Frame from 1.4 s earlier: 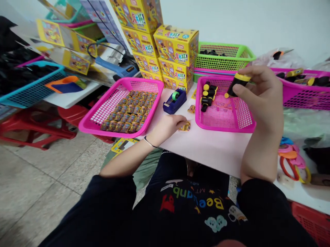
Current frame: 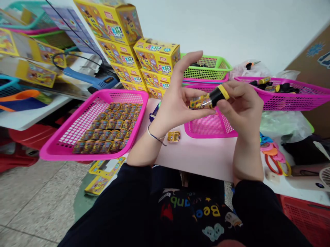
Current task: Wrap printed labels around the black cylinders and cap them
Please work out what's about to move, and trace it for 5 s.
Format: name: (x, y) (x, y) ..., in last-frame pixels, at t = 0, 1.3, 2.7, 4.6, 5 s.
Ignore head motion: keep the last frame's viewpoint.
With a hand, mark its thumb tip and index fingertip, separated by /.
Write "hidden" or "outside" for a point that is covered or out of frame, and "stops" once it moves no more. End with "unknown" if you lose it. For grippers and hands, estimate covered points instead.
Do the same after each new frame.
black cylinder with yellow cap: (217, 96) (195, 90) (188, 126) hidden hidden
yellow printed label sleeve: (200, 103) (194, 94) (188, 125) hidden hidden
left hand: (214, 102)/(202, 49) (206, 93)/(191, 44) (202, 139)/(208, 102) unknown
right hand: (217, 102)/(222, 100) (195, 113)/(199, 89) (182, 137)/(183, 127) (225, 97)/(241, 68) (224, 97)/(240, 80)

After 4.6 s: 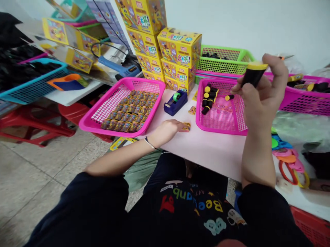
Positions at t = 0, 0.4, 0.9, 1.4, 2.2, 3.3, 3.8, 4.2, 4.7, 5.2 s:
black cylinder with yellow cap: (253, 75) (255, 78) (277, 79) (257, 85) (226, 96) (221, 99) (220, 99) (222, 94) (227, 102) (225, 106)
yellow printed label sleeve: hidden (184, 117) (228, 96) (231, 89) (222, 97) (218, 104) (216, 102) (218, 99) (222, 104) (217, 108)
right hand: (244, 88)/(267, 57) (242, 88)/(264, 70) (276, 86)/(290, 81) (268, 81)/(269, 92) (228, 102)/(234, 91) (210, 114)/(224, 93) (213, 111)/(220, 97) (220, 110)/(226, 86) (224, 106)/(232, 96) (219, 115)/(223, 95)

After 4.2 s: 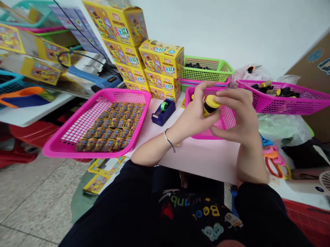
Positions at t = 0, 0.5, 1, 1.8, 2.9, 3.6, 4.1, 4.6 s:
black cylinder with yellow cap: (210, 105) (215, 112) (213, 115) (208, 106) (207, 111) (207, 123) (181, 127) (116, 104)
yellow printed label sleeve: (207, 110) (211, 115) (207, 118) (204, 110) (205, 113) (189, 123) (178, 131) (117, 104)
left hand: (220, 111)/(215, 84) (214, 112)/(219, 80) (211, 122)/(217, 94) (209, 111)/(210, 85) (217, 118)/(215, 75) (216, 130)/(224, 89) (188, 136)/(181, 117) (125, 99)/(120, 95)
right hand: (210, 120)/(213, 99) (213, 118)/(219, 106) (210, 125)/(212, 107) (205, 118)/(205, 101) (202, 120)/(201, 113) (205, 136)/(206, 130) (197, 129)/(202, 115) unknown

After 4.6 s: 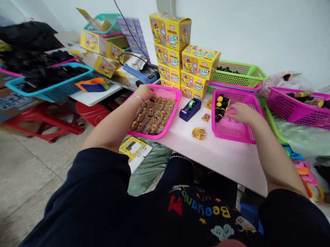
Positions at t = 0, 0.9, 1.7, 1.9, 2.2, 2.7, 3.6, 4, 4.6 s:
black cylinder with yellow cap: hidden (230, 110) (309, 102) (328, 104) (302, 108) (270, 114) (262, 107) (257, 101) (242, 106)
yellow printed label sleeve: (199, 133) (197, 132) (243, 110) (251, 109) (249, 106) (244, 112) (243, 109) (240, 105) (233, 110)
left hand: (160, 94)/(157, 90) (196, 138)/(197, 139) (265, 106)/(248, 111) (279, 102)/(259, 108) (271, 100)/(260, 102) (267, 120)/(268, 107) (258, 116)/(271, 102) unknown

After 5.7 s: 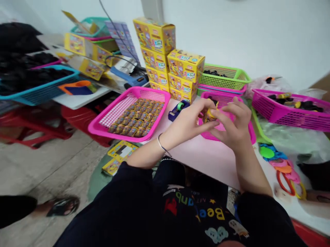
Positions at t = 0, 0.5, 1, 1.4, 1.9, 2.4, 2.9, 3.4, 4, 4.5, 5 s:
black cylinder with yellow cap: (209, 115) (134, 99) hidden hidden hidden hidden hidden hidden hidden hidden hidden
black cylinder with yellow cap: hidden hidden hidden hidden hidden (233, 95) (262, 94) (246, 100) (228, 102) (220, 102) (212, 102)
yellow printed label sleeve: hidden (184, 135) (184, 135) (187, 133) (187, 133) (196, 122) (234, 104) (232, 102) (221, 103) (217, 104) (214, 105)
left hand: (218, 123)/(215, 112) (146, 99)/(135, 95) (150, 95)/(149, 95) (187, 139)/(190, 137) (190, 147)/(191, 139) (197, 124)/(197, 123) (225, 106)/(234, 85) (226, 101)/(235, 93) (227, 108)/(232, 91) unknown
right hand: (208, 121)/(208, 111) (211, 120)/(212, 110) (219, 106)/(220, 102) (219, 113)/(222, 108) unknown

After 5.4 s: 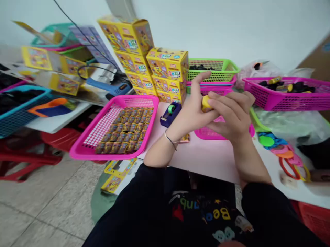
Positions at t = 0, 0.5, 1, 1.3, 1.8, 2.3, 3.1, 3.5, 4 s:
black cylinder with yellow cap: (207, 104) (209, 104) (197, 111) (156, 108) (150, 102) hidden hidden hidden hidden
black cylinder with yellow cap: hidden hidden hidden (202, 110) (202, 110) (209, 110) (232, 108) (246, 103) (273, 84)
yellow printed label sleeve: (205, 107) (199, 111) (194, 115) (156, 108) hidden hidden hidden hidden hidden
yellow printed label sleeve: hidden hidden hidden (183, 138) (183, 138) (183, 138) (185, 138) (226, 99) (233, 96)
left hand: (218, 109)/(213, 75) (219, 107)/(211, 69) (205, 119)/(202, 100) (163, 113)/(163, 108) (157, 106)/(153, 104) (182, 135)/(181, 133) (184, 142)/(182, 143) (220, 99)/(215, 102) (229, 96)/(226, 100)
right hand: (203, 113)/(203, 101) (203, 115)/(204, 101) (195, 119)/(191, 111) (197, 115)/(194, 105) (208, 107)/(210, 106) unknown

